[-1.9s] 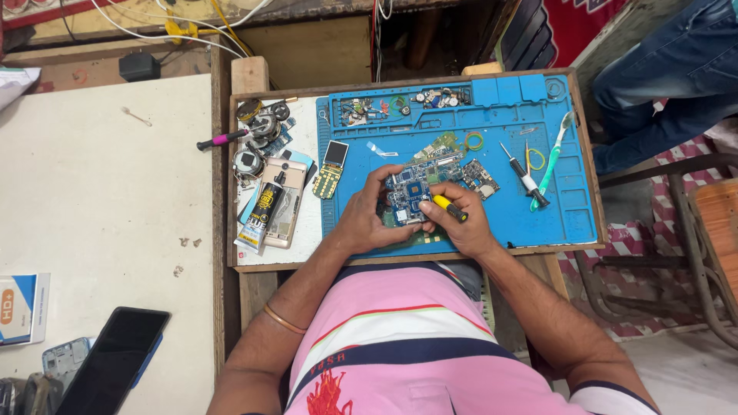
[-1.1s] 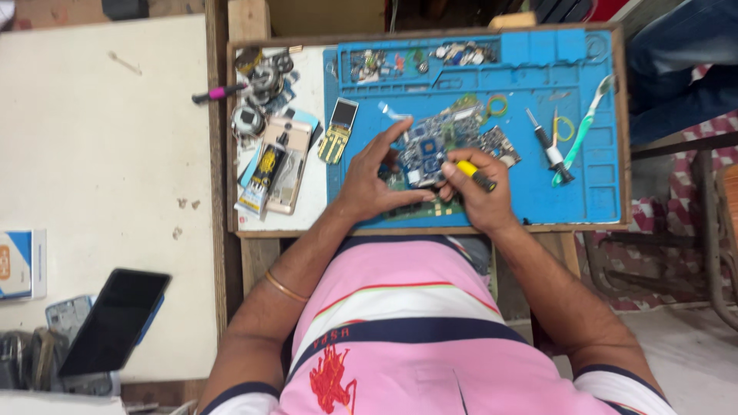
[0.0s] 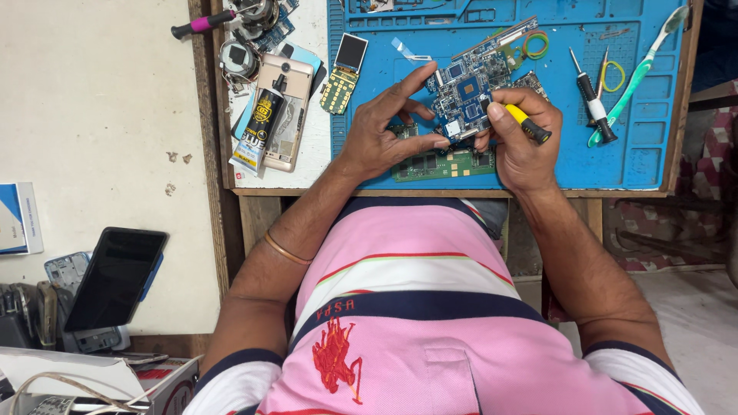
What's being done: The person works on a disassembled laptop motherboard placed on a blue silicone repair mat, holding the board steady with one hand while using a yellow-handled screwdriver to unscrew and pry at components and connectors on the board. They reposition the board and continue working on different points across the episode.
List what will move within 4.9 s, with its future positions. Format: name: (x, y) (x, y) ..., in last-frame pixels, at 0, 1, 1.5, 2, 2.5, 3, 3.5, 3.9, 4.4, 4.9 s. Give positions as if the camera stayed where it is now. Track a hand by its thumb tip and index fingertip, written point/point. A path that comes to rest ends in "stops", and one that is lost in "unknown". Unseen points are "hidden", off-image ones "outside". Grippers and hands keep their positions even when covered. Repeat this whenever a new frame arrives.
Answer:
yellow-handled screwdriver: (521, 119) (519, 121) (503, 128) stops
left hand: (442, 153)/(428, 69) (437, 138)/(422, 57) (434, 137)/(418, 50) (428, 132)/(421, 48) (431, 137)/(424, 52) (451, 367)/(530, 288) outside outside outside outside
right hand: (493, 108)/(489, 99) (496, 109)/(486, 100) (476, 119)/(472, 112) stops

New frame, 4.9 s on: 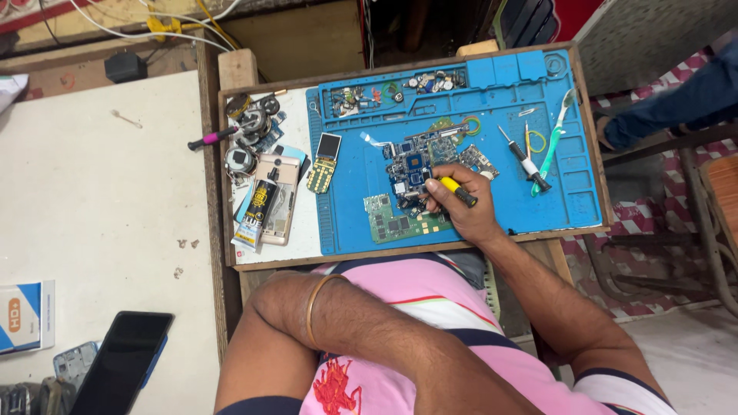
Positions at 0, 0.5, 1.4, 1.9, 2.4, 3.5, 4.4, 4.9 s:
left hand: outside outside (124, 204)/(207, 67) (95, 219)/(158, 73) (84, 228)/(137, 80) (410, 222)/(377, 142) (406, 215)/(378, 146) (403, 216)/(371, 150)

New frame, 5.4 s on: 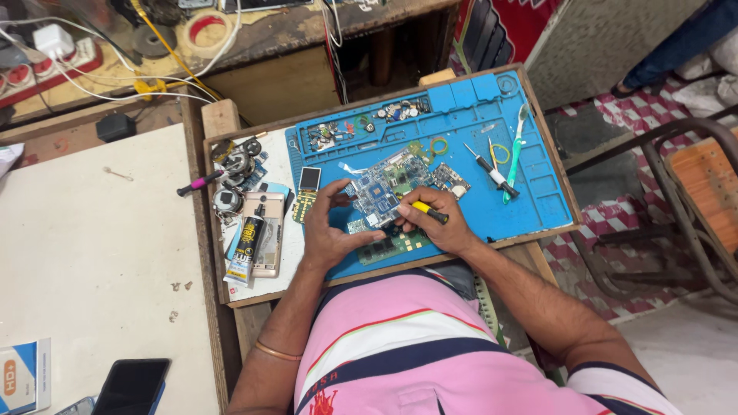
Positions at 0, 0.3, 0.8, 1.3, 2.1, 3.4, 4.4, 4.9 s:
blue laptop motherboard: (383, 188) (383, 186) (380, 186) (383, 183) (388, 185) (396, 182) stops
left hand: (384, 238)/(347, 181) (384, 239)/(346, 182) (381, 237)/(343, 181) (380, 231)/(345, 174) (384, 234)/(349, 174) (376, 221)/(360, 182) (373, 214)/(363, 199) (374, 217)/(365, 205)

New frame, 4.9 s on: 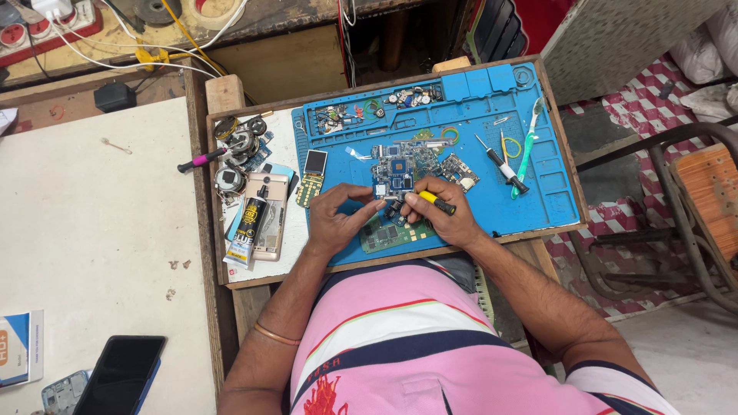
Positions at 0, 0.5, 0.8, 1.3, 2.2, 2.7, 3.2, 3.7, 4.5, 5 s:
left hand: (380, 205)/(371, 192) (383, 206)/(372, 188) (381, 208)/(376, 189) (376, 207)/(383, 200) stops

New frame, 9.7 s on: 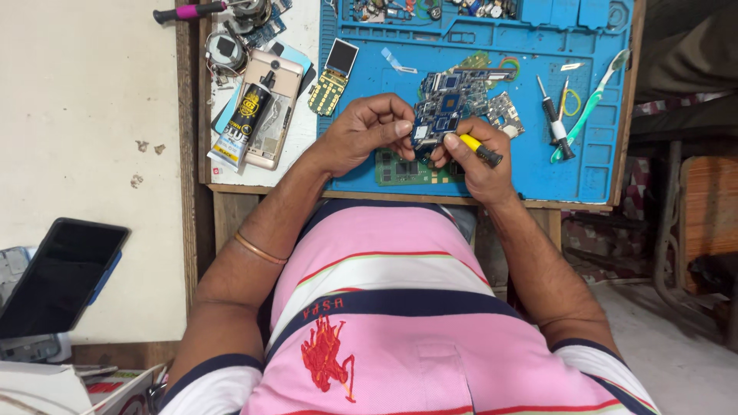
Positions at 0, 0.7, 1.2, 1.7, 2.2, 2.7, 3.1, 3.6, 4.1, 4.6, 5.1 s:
left hand: (406, 125)/(411, 128) (404, 128)/(410, 132) (403, 127)/(405, 127) (398, 120)/(398, 117) (400, 119)/(405, 83) (400, 121)/(410, 95) (402, 127)/(410, 107) (402, 128)/(410, 113) (401, 124)/(406, 122) (395, 124)/(401, 122) (392, 123)/(398, 119)

